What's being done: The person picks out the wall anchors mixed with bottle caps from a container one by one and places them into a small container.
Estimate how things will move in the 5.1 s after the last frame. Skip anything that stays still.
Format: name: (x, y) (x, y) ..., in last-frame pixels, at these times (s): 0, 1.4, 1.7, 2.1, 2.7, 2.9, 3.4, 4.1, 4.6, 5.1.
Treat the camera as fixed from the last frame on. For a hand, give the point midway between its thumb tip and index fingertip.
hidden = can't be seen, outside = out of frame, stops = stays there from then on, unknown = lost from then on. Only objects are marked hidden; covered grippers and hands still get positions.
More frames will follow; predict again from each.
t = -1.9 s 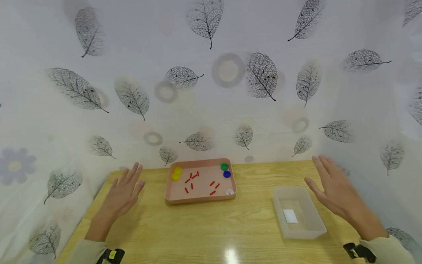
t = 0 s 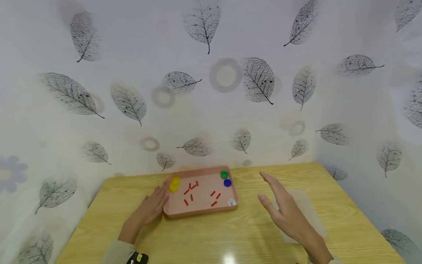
pink plastic tray: (201, 191) (204, 214) stops
red wall anchor: (213, 194) (220, 217) (220, 216) (220, 216) (220, 216) (221, 215) (220, 215) (220, 211) (228, 204) (245, 197)
red wall anchor: (218, 196) (226, 220) stops
red wall anchor: (214, 204) (222, 230) stops
left hand: (167, 188) (171, 211) stops
right hand: (260, 183) (224, 204) (222, 207) (222, 209) (220, 217) (219, 218) (220, 219) (220, 214) (227, 207) (245, 200)

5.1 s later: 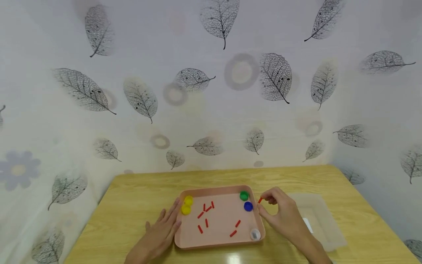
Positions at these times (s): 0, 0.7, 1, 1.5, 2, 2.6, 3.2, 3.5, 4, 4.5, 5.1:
red wall anchor: (260, 200) (285, 194) (294, 194) (302, 195) (306, 197) (305, 213) stops
right hand: (260, 203) (285, 198) (294, 196) (301, 197) (305, 200) (306, 200) (302, 198) (295, 197) (280, 201) (265, 209) (248, 217)

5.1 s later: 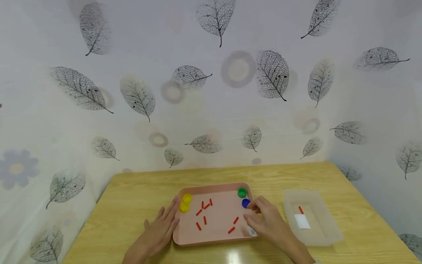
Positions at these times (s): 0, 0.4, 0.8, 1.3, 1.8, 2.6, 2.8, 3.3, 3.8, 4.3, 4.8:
red wall anchor: (235, 220) (235, 220) (237, 219) (237, 219) (237, 219) (238, 218) (239, 217) (242, 215) (252, 208) (265, 199) (275, 195)
right hand: (245, 214) (238, 216) (235, 219) (235, 224) (236, 223) (237, 222) (237, 221) (241, 219) (252, 212) (264, 203) (275, 198)

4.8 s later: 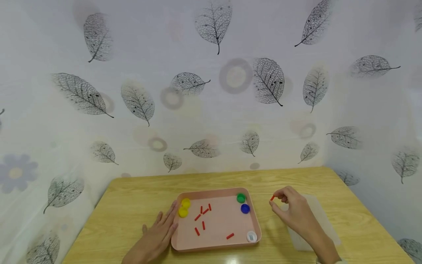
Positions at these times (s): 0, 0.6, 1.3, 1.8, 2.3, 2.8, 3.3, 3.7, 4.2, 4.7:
red wall anchor: (272, 198) (285, 195) (294, 196) (298, 196) hidden hidden hidden hidden hidden hidden
right hand: (272, 201) (284, 198) (294, 199) (298, 199) (298, 199) (284, 199) (268, 204) (254, 210) (242, 219) (234, 228)

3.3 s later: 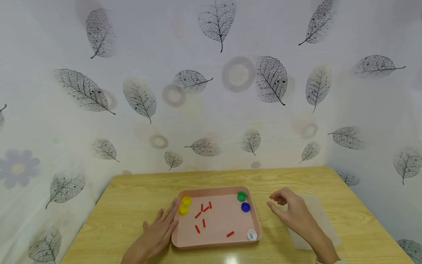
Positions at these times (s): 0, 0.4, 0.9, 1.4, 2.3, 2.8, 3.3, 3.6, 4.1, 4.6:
red wall anchor: (230, 234) (230, 234) (230, 234) (230, 234) (230, 234) (229, 232) (229, 227) (232, 224) (238, 222) (250, 217)
right hand: (269, 203) (254, 209) (243, 218) (235, 226) (231, 234) (231, 234) (231, 230) (233, 227) (240, 224) (251, 220)

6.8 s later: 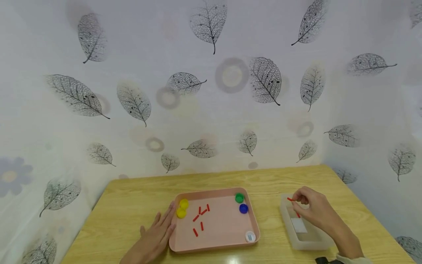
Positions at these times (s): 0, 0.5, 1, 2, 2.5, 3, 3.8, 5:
red wall anchor: (291, 199) (294, 200) (293, 221) stops
right hand: (293, 203) (297, 203) (295, 203) (270, 208) (258, 211) (241, 213) (216, 221) (201, 228)

